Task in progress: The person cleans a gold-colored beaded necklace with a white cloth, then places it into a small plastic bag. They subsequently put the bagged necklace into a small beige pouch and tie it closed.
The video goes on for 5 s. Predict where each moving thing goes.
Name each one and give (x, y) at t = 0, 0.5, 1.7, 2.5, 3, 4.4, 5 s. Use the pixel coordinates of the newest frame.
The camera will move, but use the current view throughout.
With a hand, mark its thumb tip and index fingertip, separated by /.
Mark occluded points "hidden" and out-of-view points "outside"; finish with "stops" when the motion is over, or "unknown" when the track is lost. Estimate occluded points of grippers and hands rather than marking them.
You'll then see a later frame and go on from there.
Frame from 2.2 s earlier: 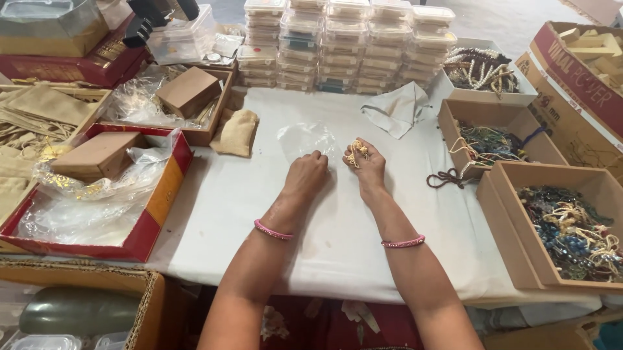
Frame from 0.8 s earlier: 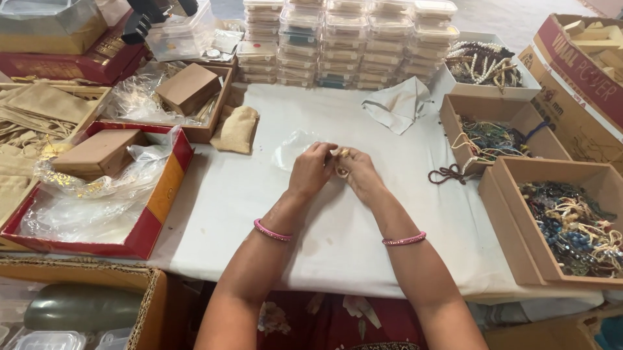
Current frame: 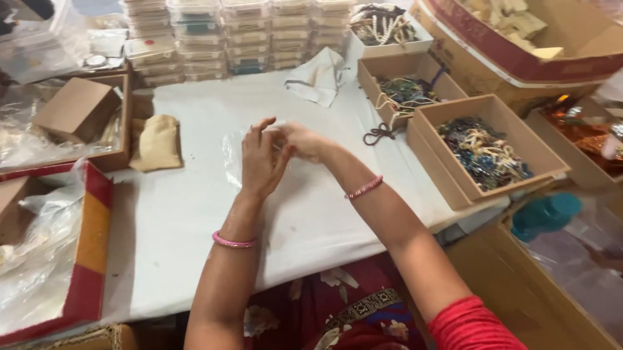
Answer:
gold beaded necklace: hidden hidden (248, 140) (256, 144) (258, 156) (237, 135) (264, 153)
small clear plastic bag: (237, 157) (282, 136) (252, 141) (263, 135) (271, 146) (243, 118) (276, 136)
left hand: (293, 145)/(280, 134) (281, 148)/(273, 113) (237, 133)/(244, 121) (237, 125)/(227, 117) (253, 136)/(247, 127) (218, 135)/(219, 129) (259, 139)/(255, 137)
right hand: (274, 137)/(266, 143) (272, 113)/(269, 122) (286, 110)/(289, 109) (290, 133)/(284, 127) (292, 126)/(291, 124) (293, 134)/(292, 111) (293, 131)/(296, 122)

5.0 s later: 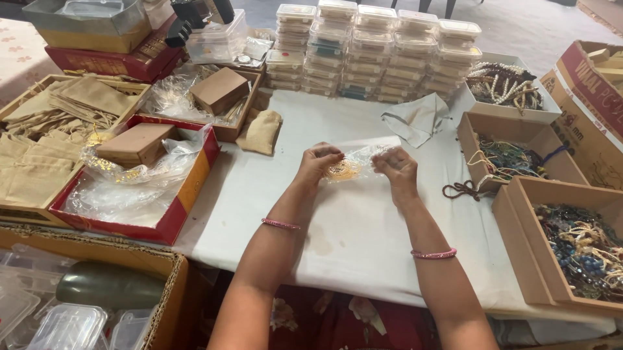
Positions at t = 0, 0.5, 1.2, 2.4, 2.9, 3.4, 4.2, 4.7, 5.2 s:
gold beaded necklace: (342, 170) (343, 163) (341, 170) (347, 170) (330, 165) (353, 182) (359, 169) (359, 171) (353, 179)
small clear plastic bag: (358, 158) (358, 157) (351, 157) (362, 167) (357, 154) (355, 177) (359, 168) stops
left hand: (342, 157)/(339, 154) (343, 156)/(341, 154) (335, 157)/(331, 149) (342, 160)/(345, 155) (331, 153)/(334, 150) (354, 166)/(353, 150) (359, 181)/(357, 159) (356, 176)/(353, 166) (351, 164)/(352, 164)
right hand: (375, 159)/(380, 152) (391, 154)/(393, 134) (387, 151)/(394, 141) (385, 164)/(384, 161) (380, 166)/(378, 148) (362, 168)/(365, 154) (364, 161)/(368, 165) (368, 156)/(373, 164) (363, 163)/(361, 164)

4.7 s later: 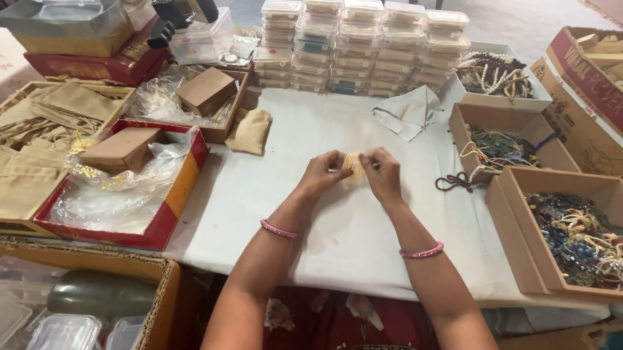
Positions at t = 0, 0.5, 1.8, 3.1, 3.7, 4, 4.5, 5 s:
gold beaded necklace: (354, 167) (349, 176) (349, 179) (346, 165) (350, 156) (352, 152) (355, 146) (356, 147)
small clear plastic bag: (354, 166) (351, 167) (349, 177) (346, 165) (351, 159) (355, 149) stops
left hand: (352, 172)/(349, 162) (346, 161)/(347, 161) (345, 162)/(346, 161) (341, 150)/(342, 150) (343, 158)/(345, 156) (346, 153)/(348, 143) (84, 97)/(82, 95) (42, 169)/(14, 154)
right hand: (363, 152)/(369, 159) (359, 159)/(356, 160) (356, 164)/(354, 161) (356, 158)/(351, 152) (354, 160)/(352, 150) (355, 152)/(359, 147) (368, 151)/(368, 147) (367, 154)/(370, 148)

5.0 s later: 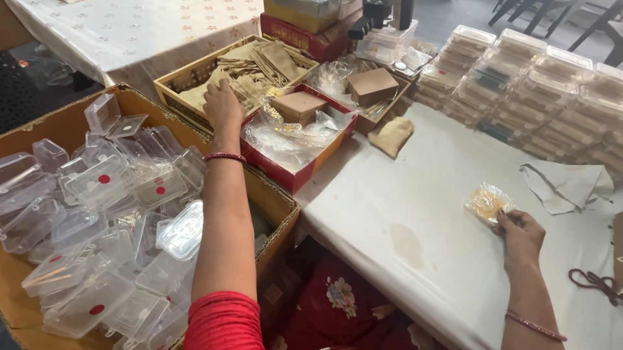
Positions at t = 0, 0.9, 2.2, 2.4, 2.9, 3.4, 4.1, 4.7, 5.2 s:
gold beaded necklace: (489, 203) (490, 206) (499, 205) (500, 205) (494, 204) (492, 204) (462, 206) (457, 206) (464, 203)
small clear plastic bag: (489, 203) (490, 206) (499, 204) (500, 204) (494, 204) (494, 203) (463, 205) (457, 206) (464, 203)
small beige drawstring pouch: (216, 86) (243, 62) (431, 198) (449, 180) (441, 180) (441, 180) (439, 164) (441, 164) (445, 165)
left hand: (237, 100)/(227, 83) (259, 81)/(235, 70) (428, 178)/(427, 169) (438, 160)/(440, 143) outside outside (441, 188)/(442, 188) (449, 182)/(444, 181) (452, 188)/(452, 184)
right hand: (499, 216)/(504, 212) (502, 218)/(504, 214) (511, 215)/(511, 216) (510, 215)/(510, 216) (506, 215)/(505, 216) (501, 216)/(501, 217) (478, 211)/(479, 200) (470, 213)/(469, 202) (473, 206)/(479, 203)

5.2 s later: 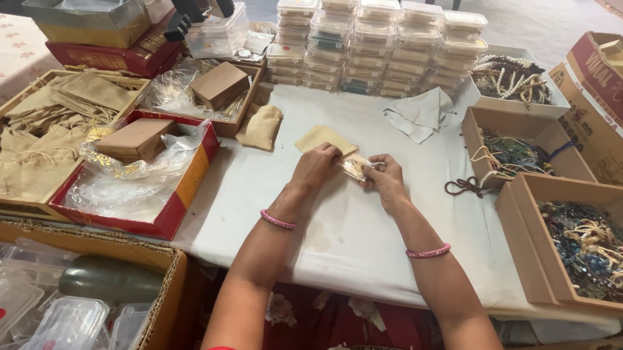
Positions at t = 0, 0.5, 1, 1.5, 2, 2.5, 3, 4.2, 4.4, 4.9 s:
small beige drawstring pouch: (325, 141) (325, 142) (328, 144) (354, 131) (345, 147) (343, 146) (361, 147) (366, 152) stops
left hand: (339, 160)/(339, 156) (347, 166)/(350, 157) (351, 168)/(355, 155) (354, 173)/(346, 147) (339, 170)/(339, 165) (352, 165)/(350, 161) (348, 164)/(347, 151) (355, 177)/(354, 153) (355, 168)/(353, 158) (362, 179)/(357, 175)
right hand: (363, 167)/(367, 162) (361, 169)/(365, 166) (361, 171)/(361, 170) (364, 164)/(359, 151) (362, 179)/(355, 178) (367, 169)/(361, 166) (364, 170)/(364, 167) (365, 170)/(365, 163) (361, 174)/(363, 163) (372, 173)/(373, 164)

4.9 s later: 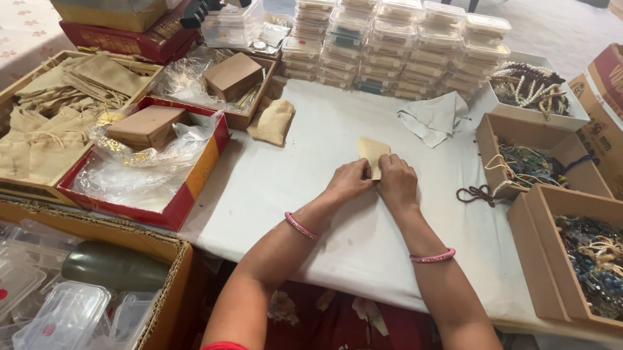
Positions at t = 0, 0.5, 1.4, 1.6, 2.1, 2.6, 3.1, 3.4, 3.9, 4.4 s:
small beige drawstring pouch: (374, 156) (365, 156) (367, 159) (367, 157) (369, 158) (371, 161) (367, 182) (363, 174) (364, 177) (359, 181)
left hand: (371, 180)/(366, 175) (352, 167)/(353, 157) (365, 187)/(362, 180) (363, 183)/(359, 179) (358, 176)/(363, 171) (364, 170)/(362, 166) (357, 170)/(362, 162) (351, 168)/(352, 157) (351, 171)/(355, 164) (348, 174)/(353, 168)
right hand: (381, 174)/(382, 165) (382, 175)/(372, 164) (387, 172)/(381, 169) (378, 182)/(376, 173) (382, 185)/(373, 159) (376, 179)/(375, 168) (376, 192)/(364, 175) (367, 177)/(370, 160) (384, 177)/(381, 169) (361, 187)/(361, 161)

